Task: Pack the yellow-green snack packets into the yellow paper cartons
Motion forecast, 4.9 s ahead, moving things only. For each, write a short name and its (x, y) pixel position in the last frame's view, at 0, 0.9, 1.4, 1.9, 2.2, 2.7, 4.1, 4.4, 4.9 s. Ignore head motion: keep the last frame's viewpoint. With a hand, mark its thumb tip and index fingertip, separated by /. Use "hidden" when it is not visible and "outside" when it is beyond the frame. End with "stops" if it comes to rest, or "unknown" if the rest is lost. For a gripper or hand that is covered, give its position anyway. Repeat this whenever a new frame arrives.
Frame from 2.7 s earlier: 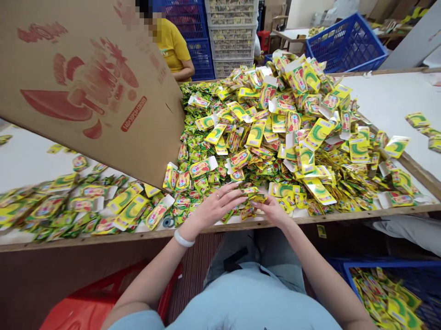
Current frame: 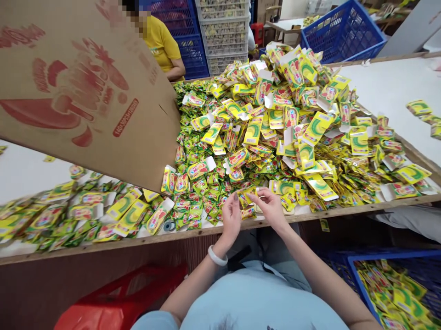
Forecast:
yellow paper carton: hidden (252, 187) (239, 198) (253, 234) (259, 239) (297, 209) hidden hidden hidden
bunch of yellow-green snack packets: (247, 197) (266, 208) (255, 233) (270, 211) (272, 226) hidden hidden hidden hidden
bunch of yellow-green snack packets: hidden hidden hidden hidden hidden hidden (257, 204) (268, 210) (282, 205)
left hand: (240, 195)/(245, 193) (243, 200)/(251, 189) (245, 193)/(252, 189) (266, 250)/(270, 241) (275, 263)/(268, 250) (274, 233)/(274, 217) (251, 204)/(248, 210) (250, 189)/(247, 191) (238, 182)/(231, 172)
right hand: (248, 195)/(252, 201) (271, 213)/(258, 207) (271, 234)/(257, 230) (272, 215)/(264, 215) (278, 232)/(271, 229) (320, 211)/(312, 212) (266, 226)/(255, 222) (266, 214)/(262, 210) (278, 209)/(277, 206)

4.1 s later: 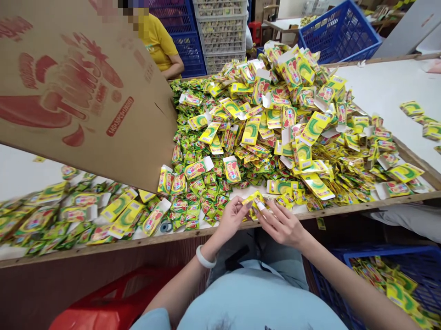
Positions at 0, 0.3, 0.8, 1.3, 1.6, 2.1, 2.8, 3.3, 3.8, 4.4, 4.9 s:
yellow paper carton: (232, 170) (232, 170) (234, 172) (244, 194) (254, 215) hidden hidden hidden hidden hidden hidden
bunch of yellow-green snack packets: (254, 203) (265, 208) (279, 203) (259, 199) (262, 208) hidden hidden hidden hidden hidden hidden
yellow paper carton: (198, 168) (198, 168) (198, 168) (198, 168) (198, 168) (198, 168) (198, 168) (198, 168) (199, 170) (242, 206) (265, 230)
bunch of yellow-green snack packets: hidden hidden hidden hidden hidden hidden (250, 180) (246, 204) (264, 202) (253, 200) hidden
left hand: (249, 202)/(246, 208) (248, 187)/(245, 190) (236, 180)/(229, 171) unknown
right hand: (263, 224)/(253, 220) (263, 212)/(260, 209) (275, 207)/(274, 204) (256, 203)/(253, 203) (269, 212)/(265, 215) unknown

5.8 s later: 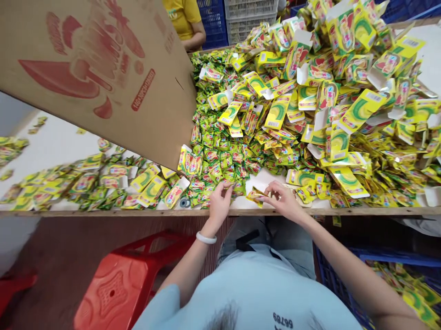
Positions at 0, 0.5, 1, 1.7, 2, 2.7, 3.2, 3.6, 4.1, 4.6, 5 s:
yellow paper carton: (194, 165) (194, 165) (190, 163) (263, 196) (267, 202) (376, 182) hidden hidden hidden hidden hidden
bunch of yellow-green snack packets: (256, 195) (241, 185) (260, 189) (297, 183) (284, 201) hidden hidden hidden hidden hidden hidden
bunch of yellow-green snack packets: hidden hidden hidden hidden hidden hidden hidden (312, 192) (294, 198) (288, 202) (332, 205)
left hand: (235, 187)/(235, 188) (237, 186)/(240, 185) (199, 163)/(194, 162) (275, 208)/(269, 190) (283, 224)/(272, 191) (295, 207)/(292, 180) (238, 198)/(244, 184) (243, 188)/(246, 183) (265, 191)/(267, 189) (285, 196)/(288, 199) (338, 147)/(319, 146)
right hand: (257, 198)/(260, 199) (242, 191)/(249, 184) (257, 193)/(257, 191) (296, 190)/(296, 181) (287, 202)/(277, 200) (392, 186)/(383, 191) unknown

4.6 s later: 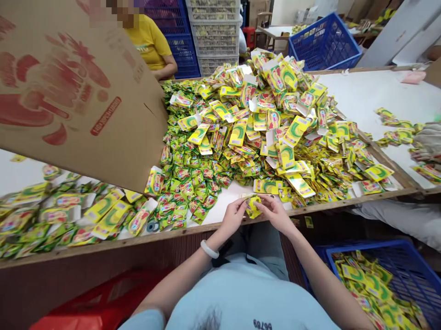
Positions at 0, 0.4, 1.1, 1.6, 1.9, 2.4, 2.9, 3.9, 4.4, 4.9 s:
yellow paper carton: hidden (273, 143) (245, 185) (237, 198) (246, 218) (250, 238) (262, 238) hidden hidden hidden
bunch of yellow-green snack packets: (254, 206) (287, 204) (255, 204) (278, 212) (257, 206) (257, 226) hidden hidden hidden hidden
bunch of yellow-green snack packets: hidden hidden hidden hidden hidden hidden hidden (252, 198) (255, 203) (259, 207)
left hand: (250, 201)/(254, 204) (283, 157)/(272, 157) (241, 187)/(251, 185) (256, 211)/(250, 207) (262, 243)/(252, 232) (254, 268)/(259, 254) (269, 272)/(277, 249) (240, 196)/(237, 186) (253, 205)/(251, 198) (258, 205)/(259, 204)
right hand: (255, 205)/(254, 198) (285, 206)/(285, 208) (256, 208)/(248, 203) (272, 215)/(267, 208) (260, 207)/(254, 203) (261, 228)/(253, 227) (276, 245)/(272, 249) (261, 204)/(259, 206) (261, 207)/(259, 211) (266, 206)/(262, 198)

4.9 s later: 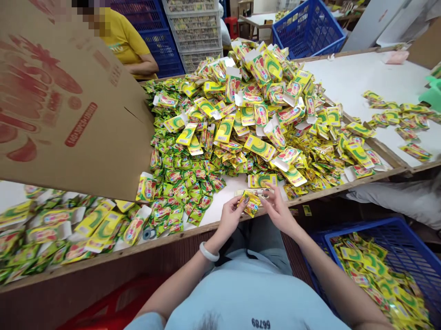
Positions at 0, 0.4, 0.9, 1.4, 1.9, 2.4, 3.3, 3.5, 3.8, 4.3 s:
yellow paper carton: (262, 181) (265, 181) (247, 196) (244, 229) (247, 236) (252, 219) hidden hidden hidden hidden
bunch of yellow-green snack packets: (252, 203) (280, 201) (249, 209) (257, 202) (255, 230) hidden hidden hidden hidden hidden
bunch of yellow-green snack packets: hidden hidden hidden hidden hidden hidden (240, 184) (237, 189) (234, 195) (235, 199)
left hand: (250, 201)/(252, 200) (254, 181)/(248, 172) (241, 200)/(231, 181) (256, 220)/(260, 206) (257, 256)/(250, 206) (262, 241)/(257, 195) (233, 188)/(237, 183) (230, 191)/(232, 190) (231, 196)/(231, 192) (230, 199)/(235, 196)
right hand: (258, 201)/(254, 194) (281, 203)/(278, 199) (249, 216)/(244, 211) (262, 209)/(255, 204) (257, 232)/(251, 235) (262, 227)/(261, 233) (240, 187)/(242, 174) (238, 184)/(242, 178) (237, 192)/(243, 189) (237, 194)/(239, 195)

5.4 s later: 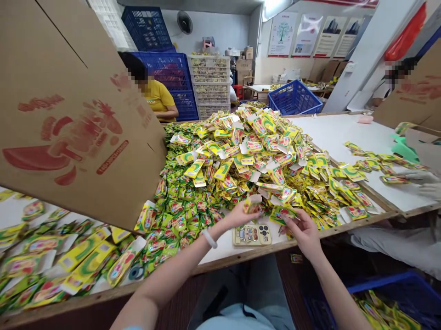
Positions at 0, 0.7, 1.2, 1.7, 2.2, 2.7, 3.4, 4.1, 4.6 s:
yellow paper carton: hidden (254, 238) (251, 244) (332, 167) hidden hidden hidden hidden hidden
yellow paper carton: hidden hidden hidden (272, 229) (272, 229) (272, 229) (259, 264) (249, 254) (269, 264)
bunch of yellow-green snack packets: hidden hidden hidden hidden hidden (251, 207) (272, 265) (258, 243) hidden
right hand: (283, 219)/(281, 214) (270, 234)/(262, 236) (263, 241)/(256, 242) (319, 176)/(322, 170) (258, 191)/(255, 192) (254, 204)/(253, 200) (275, 261)/(268, 262) (256, 246)/(253, 246) (273, 278)/(280, 296)

